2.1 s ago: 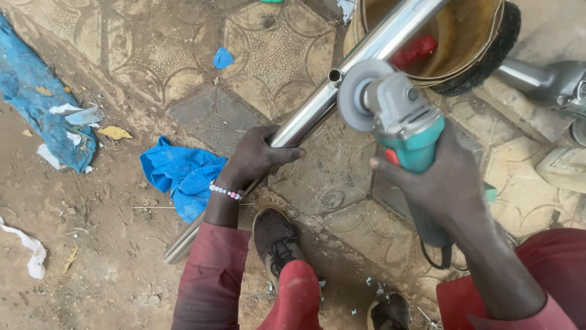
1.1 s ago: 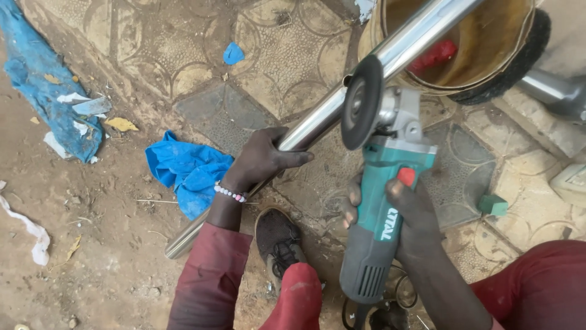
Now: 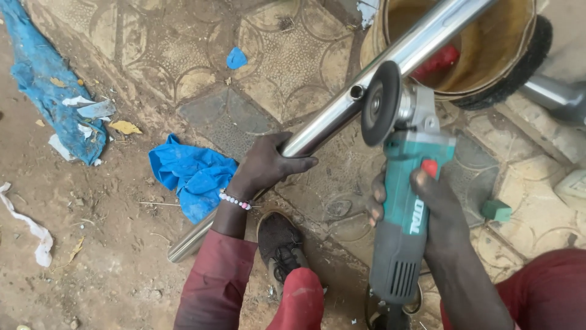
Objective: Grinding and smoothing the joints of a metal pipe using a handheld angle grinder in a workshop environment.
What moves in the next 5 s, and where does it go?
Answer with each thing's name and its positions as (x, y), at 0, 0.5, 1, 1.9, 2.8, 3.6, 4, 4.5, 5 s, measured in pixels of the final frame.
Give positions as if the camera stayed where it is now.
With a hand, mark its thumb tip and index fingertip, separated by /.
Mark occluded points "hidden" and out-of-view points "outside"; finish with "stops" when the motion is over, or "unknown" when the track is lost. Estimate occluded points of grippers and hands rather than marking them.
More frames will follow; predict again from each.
shiny steel pipe with short side stubs: (339, 109) (334, 106) (339, 107) (345, 106) (343, 105) (354, 96) (349, 102) (354, 99) (365, 97)
teal and grey angle grinder: (407, 188) (399, 203) (447, 194) (450, 155) (470, 213) (376, 196) (368, 201) stops
left hand: (314, 160)/(300, 149) (314, 159)/(302, 146) (313, 160)/(299, 149) (315, 161)/(299, 150) (314, 161)/(297, 150) (317, 161)/(294, 155) (313, 162)/(291, 159) (314, 168)/(289, 159) (300, 181)/(282, 157)
right hand: (419, 171)/(385, 153) (408, 190)/(372, 181) (468, 196)/(415, 170) (455, 121)/(407, 116) (496, 211)/(437, 181) (335, 203)/(382, 181) (327, 207)/(379, 180) (335, 205)/(383, 185) (327, 204)/(384, 182)

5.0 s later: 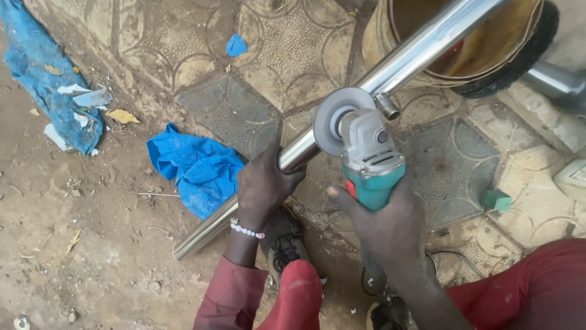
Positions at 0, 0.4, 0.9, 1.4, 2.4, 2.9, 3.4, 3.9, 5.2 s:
shiny steel pipe with short side stubs: (368, 87) (365, 95) (374, 91) (362, 107) (366, 118) (368, 118) (368, 117) (366, 119) (359, 116)
teal and grey angle grinder: (375, 188) (366, 193) (381, 192) (440, 253) (460, 201) (491, 207) (503, 183) (492, 179) (446, 237)
left hand: (302, 172)/(284, 148) (303, 171)/(281, 151) (302, 172)/(283, 163) (297, 184)/(284, 168) (298, 186)/(282, 176) (299, 183)/(283, 176) (299, 183)/(284, 175) (298, 182)/(283, 174) (296, 181)/(281, 171)
right hand: (331, 193)/(388, 171) (325, 196)/(368, 173) (339, 197)/(384, 177) (404, 263)/(438, 226) (423, 219)/(495, 202) (441, 224)/(495, 188) (469, 183)/(475, 171) (447, 196)/(475, 171) (415, 249)/(437, 215)

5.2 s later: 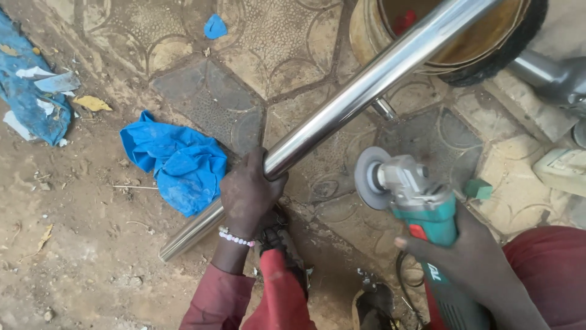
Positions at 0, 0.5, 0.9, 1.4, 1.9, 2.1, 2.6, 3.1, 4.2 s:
shiny steel pipe with short side stubs: (348, 103) (339, 92) (348, 94) (346, 104) (345, 104) (343, 105) (344, 104) (339, 104) (347, 107)
teal and grey angle grinder: (432, 227) (453, 228) (441, 226) (416, 171) (411, 178) (409, 183) (410, 186) (406, 190) (416, 171)
left hand: (282, 170)/(267, 159) (277, 196)/(275, 184) (292, 217)/(280, 220) (307, 218)/(299, 221) (318, 222)/(322, 210) (319, 222)/(324, 209) (321, 220)/(318, 209) (322, 218)/(310, 214) (323, 217)/(313, 211)
right hand: (402, 239)/(424, 204) (441, 235)/(426, 211) (429, 224)/(419, 202) (423, 152)/(393, 136) (417, 166)/(384, 157) (421, 168)/(381, 159) (431, 168)/(378, 166) (428, 171)/(376, 170) (441, 148)/(386, 140)

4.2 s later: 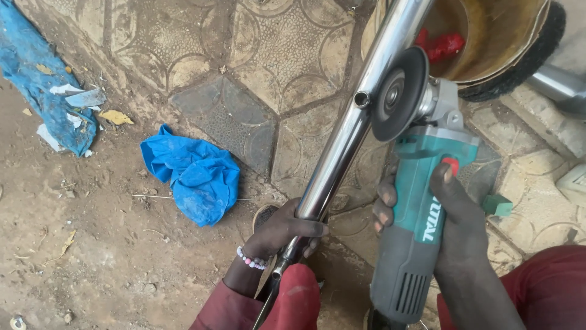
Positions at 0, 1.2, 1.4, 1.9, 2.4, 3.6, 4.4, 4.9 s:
shiny steel pipe with short side stubs: (353, 124) (348, 125) (350, 125) (350, 122) (352, 115) (361, 106) (356, 125) (371, 106)
teal and grey angle grinder: (420, 192) (451, 141) (450, 130) (459, 159) (407, 202) (392, 201) (366, 216) (388, 191)
left hand: (329, 233)/(319, 227) (327, 234)/(309, 237) (329, 236)/(310, 239) (327, 236)/(312, 239) (329, 231)/(315, 230) (332, 229)/(320, 215) (336, 227)/(317, 210) (340, 226)/(309, 212)
right hand: (444, 171)/(390, 160) (416, 157)/(484, 122) (415, 151)/(489, 115) (415, 183)/(480, 153) (380, 229)/(416, 183) (361, 226)/(399, 188) (345, 240)/(370, 214) (354, 216)/(388, 192)

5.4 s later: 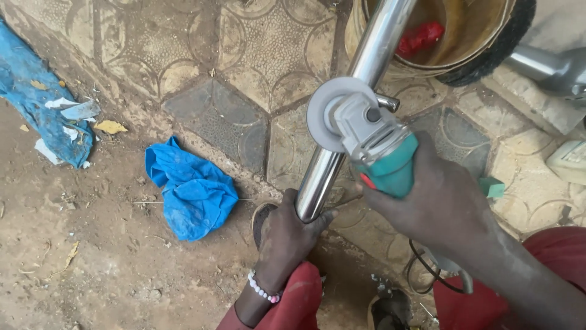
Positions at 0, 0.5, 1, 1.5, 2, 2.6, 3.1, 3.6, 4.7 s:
shiny steel pipe with short side stubs: (364, 75) (364, 78) (341, 111) (336, 104) (332, 105) (325, 108) (327, 108) (326, 110) (330, 113)
teal and grey angle grinder: (390, 167) (390, 175) (372, 205) (383, 189) (389, 188) (427, 156) (451, 78) (423, 82) (450, 11)
left hand: (334, 213)/(305, 202) (335, 213)/(304, 201) (324, 221)/(310, 206) (307, 225)/(302, 213) (308, 226)/(298, 222) (302, 227)/(292, 228) (302, 226)/(302, 215) (300, 229)/(297, 218) (298, 226)/(293, 204)
right hand: (356, 193)/(393, 154) (355, 196)/(394, 167) (347, 227)/(371, 186) (356, 215)/(381, 158) (365, 217)/(386, 165) (395, 178)/(437, 125) (415, 114)/(469, 62) (399, 114)/(449, 63) (423, 69)/outside

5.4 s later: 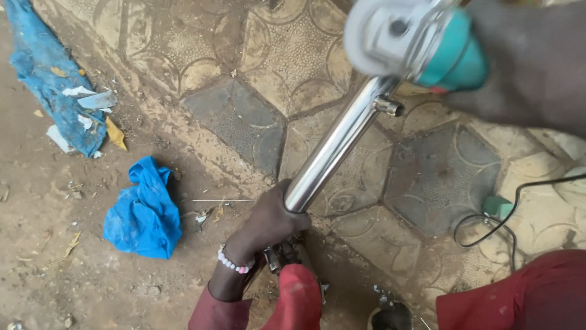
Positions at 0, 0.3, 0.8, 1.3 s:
teal and grey angle grinder: (451, 55) (462, 57) (551, 9) (534, 182)
left hand: (309, 226)/(299, 183) (308, 222)/(295, 184) (305, 219)/(293, 186) (305, 208)/(289, 191)
right hand: (440, 94)/(449, 33) (445, 107)/(435, 41) (499, 32)/(498, 12) (496, 184)/(514, 154)

